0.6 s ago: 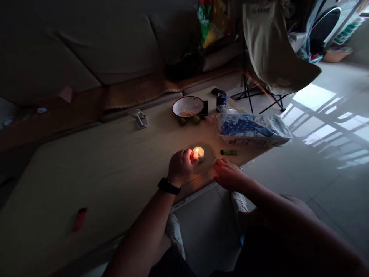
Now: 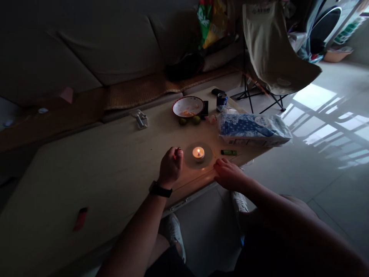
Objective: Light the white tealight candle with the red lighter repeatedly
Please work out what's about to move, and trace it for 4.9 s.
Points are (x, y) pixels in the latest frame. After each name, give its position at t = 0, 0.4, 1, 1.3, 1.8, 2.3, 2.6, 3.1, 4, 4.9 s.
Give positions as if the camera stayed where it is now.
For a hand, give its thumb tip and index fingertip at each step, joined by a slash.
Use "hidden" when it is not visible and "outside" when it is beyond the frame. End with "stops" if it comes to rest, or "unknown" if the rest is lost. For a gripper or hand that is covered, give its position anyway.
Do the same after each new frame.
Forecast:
red lighter: (178, 152) (173, 152) (166, 153) (167, 153) (172, 153) (192, 156) (192, 157) (169, 151) (162, 153) (165, 154)

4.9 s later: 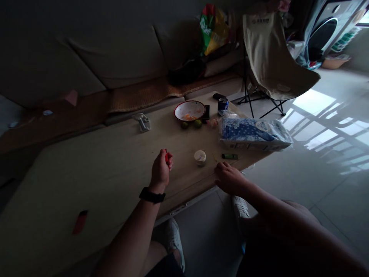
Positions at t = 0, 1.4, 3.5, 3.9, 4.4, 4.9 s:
red lighter: (167, 157) (194, 159) (168, 157) (179, 161) (194, 159) (183, 156)
left hand: (164, 149)/(171, 157) (197, 160)/(194, 163) (164, 151)/(170, 159) (185, 157)/(182, 162) (197, 159)/(194, 162) (188, 154)/(188, 159)

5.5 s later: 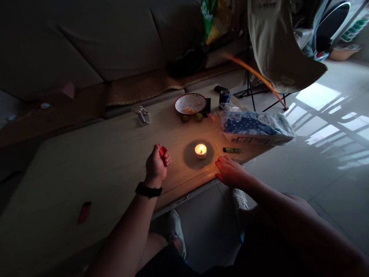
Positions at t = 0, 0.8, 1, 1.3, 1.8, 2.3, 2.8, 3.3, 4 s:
red lighter: (161, 151) (165, 151) (165, 151) (169, 150) (191, 154) (194, 153) (173, 148) (166, 150) (167, 151)
left hand: (159, 143)/(165, 150) (163, 143)/(169, 151) (163, 143)/(170, 151) (167, 143)/(173, 152) (194, 155)/(192, 157) (196, 155)/(194, 157) (170, 142)/(176, 149) (161, 141)/(170, 151) (163, 143)/(172, 152)

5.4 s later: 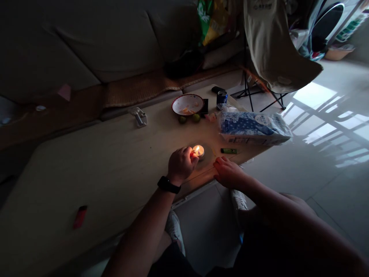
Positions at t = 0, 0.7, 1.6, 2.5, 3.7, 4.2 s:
red lighter: (192, 155) (168, 151) (168, 152) (186, 156) (192, 155) (180, 150)
left hand: (194, 155)/(192, 158) (165, 144)/(172, 153) (165, 146)/(172, 153) (190, 153)/(186, 157) (193, 156)/(191, 158) (179, 147)/(184, 154)

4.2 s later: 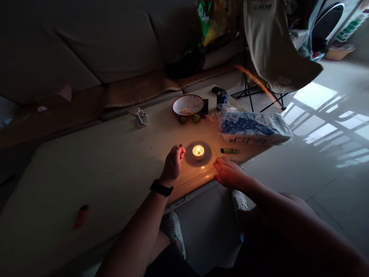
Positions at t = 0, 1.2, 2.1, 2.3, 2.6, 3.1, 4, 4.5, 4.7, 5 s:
red lighter: (180, 150) (171, 153) (187, 156) (190, 154) (192, 155) (192, 154) (193, 154) (176, 147) (172, 150) (173, 151)
left hand: (179, 148)/(184, 154) (167, 144)/(176, 154) (191, 153)/(188, 157) (193, 153)/(190, 156) (194, 154)/(192, 155) (197, 153)/(193, 156) (196, 156)/(192, 158) (176, 145)/(180, 151) (169, 145)/(175, 153) unknown

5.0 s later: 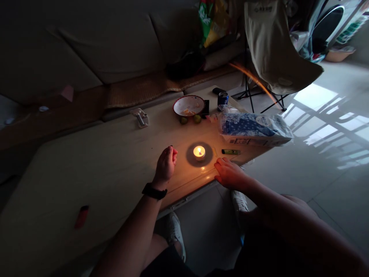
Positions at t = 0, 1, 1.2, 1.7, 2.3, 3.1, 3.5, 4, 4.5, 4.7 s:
red lighter: (174, 151) (175, 153) (176, 153) (187, 154) (188, 155) (193, 155) (192, 154) (183, 154) (184, 154) (186, 155)
right hand: (216, 177)/(215, 170) (216, 177)/(216, 172) (216, 177)/(216, 172) (216, 178)/(215, 171) (214, 173)/(215, 171) (214, 175)/(215, 170) (214, 175)/(215, 170) (212, 165)/(211, 161) (216, 157)/(216, 160) (216, 158)/(216, 161)

